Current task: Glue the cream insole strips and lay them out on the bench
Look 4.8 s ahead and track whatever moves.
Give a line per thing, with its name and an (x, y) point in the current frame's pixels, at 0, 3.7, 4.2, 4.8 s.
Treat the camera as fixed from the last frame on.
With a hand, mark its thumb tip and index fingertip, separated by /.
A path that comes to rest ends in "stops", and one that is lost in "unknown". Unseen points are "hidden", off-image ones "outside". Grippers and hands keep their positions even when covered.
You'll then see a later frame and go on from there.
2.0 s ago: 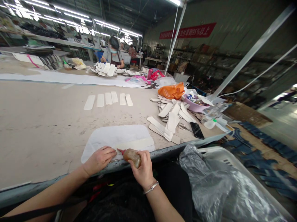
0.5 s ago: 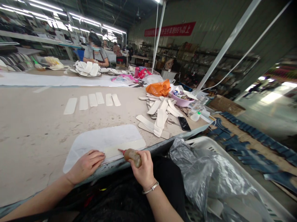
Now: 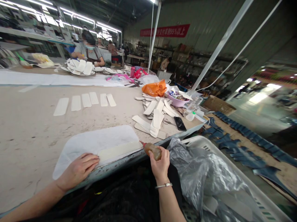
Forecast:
glue bottle with red nozzle: (152, 150) hidden (131, 132) (140, 138)
cream insole strip: (119, 150) (46, 107) (43, 105) (43, 105)
left hand: (96, 165)/(100, 161) (45, 114)/(44, 115) unknown

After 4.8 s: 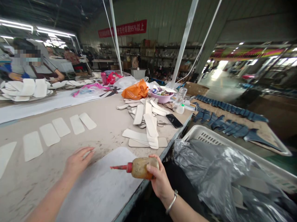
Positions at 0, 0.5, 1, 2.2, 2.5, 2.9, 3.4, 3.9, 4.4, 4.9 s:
glue bottle with red nozzle: (143, 168) (160, 163) (164, 168) (149, 145) (146, 140) (153, 129) (126, 133) (101, 145) (78, 160) (75, 163)
cream insole strip: (136, 136) (139, 136) (117, 161) (102, 172) (98, 174) (70, 175) (79, 143) (82, 156) (86, 157) (86, 156)
left hand: (90, 152)/(92, 151) (126, 136)/(128, 136) (99, 168)/(102, 164) unknown
right hand: (148, 167)/(151, 158) (168, 162)/(166, 154) (170, 165)/(168, 157) unknown

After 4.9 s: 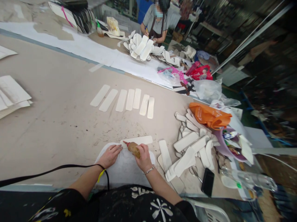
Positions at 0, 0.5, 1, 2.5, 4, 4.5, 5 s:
glue bottle with red nozzle: (133, 149) (146, 148) (159, 147) (135, 153) (152, 154) (144, 151) (141, 154)
right hand: (137, 154)/(136, 147) (147, 152)/(148, 146) (160, 151)/(162, 145) (138, 159)/(137, 152) (153, 158)/(155, 152) (148, 158)/(146, 151) (143, 159)/(144, 152)

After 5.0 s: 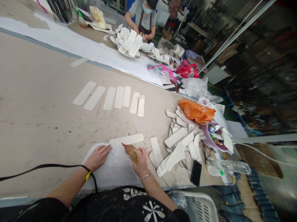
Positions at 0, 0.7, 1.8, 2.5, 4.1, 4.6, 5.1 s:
glue bottle with red nozzle: (131, 152) (136, 151) (136, 149) (150, 149) (138, 139) (140, 141) (142, 143)
cream insole strip: (126, 140) (126, 140) (127, 140) (103, 130) (71, 87) stops
left hand: (107, 153)/(112, 149) (107, 153)/(110, 149) (110, 149)/(111, 150) (81, 122)/(82, 124) (68, 100)/(67, 103) (68, 101)/(68, 102) (75, 112)/(76, 108)
right hand: (134, 157)/(134, 150) (137, 155)/(139, 149) (138, 153)/(139, 146) (148, 152)/(156, 147) (138, 139)/(145, 138) (139, 141)/(147, 140) (142, 145)/(149, 143)

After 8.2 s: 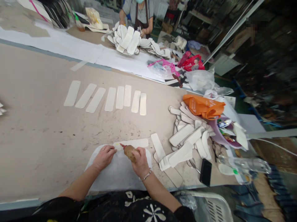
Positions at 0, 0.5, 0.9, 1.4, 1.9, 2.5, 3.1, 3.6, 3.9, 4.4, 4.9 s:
glue bottle with red nozzle: (130, 152) (150, 151) (153, 151) (132, 153) (127, 155) (139, 158) (145, 158) (142, 155) (144, 154) (154, 153) (157, 157)
right hand: (135, 158)/(131, 152) (152, 156)/(152, 150) (154, 156)/(155, 150) (135, 159)/(134, 152) (130, 160)/(128, 153) (142, 165)/(139, 158) (148, 164)/(147, 156) (146, 162)/(144, 154) (147, 159)/(147, 152) (157, 159)/(156, 152) (158, 161)/(159, 155)

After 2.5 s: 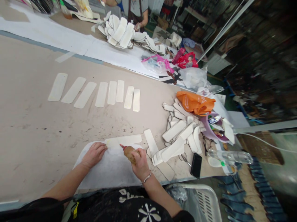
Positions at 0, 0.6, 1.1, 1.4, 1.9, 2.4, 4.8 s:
glue bottle with red nozzle: (131, 154) (137, 153) (134, 151) (136, 149) (147, 149) (150, 152) (134, 137)
cream insole strip: (123, 141) (123, 141) (123, 141) (122, 141) (123, 141) (123, 140) (34, 87)
left hand: (105, 149)/(107, 149) (106, 149)/(106, 149) (106, 149)/(106, 149) (105, 149)/(107, 149) (106, 149)/(107, 148) (106, 149)/(107, 148) (34, 102)/(32, 102)
right hand: (134, 161)/(131, 153) (141, 159)/(139, 152) (138, 157)/(136, 150) (139, 155)/(139, 148) (149, 154)/(148, 147) (150, 156)/(151, 150) (132, 140)/(140, 135)

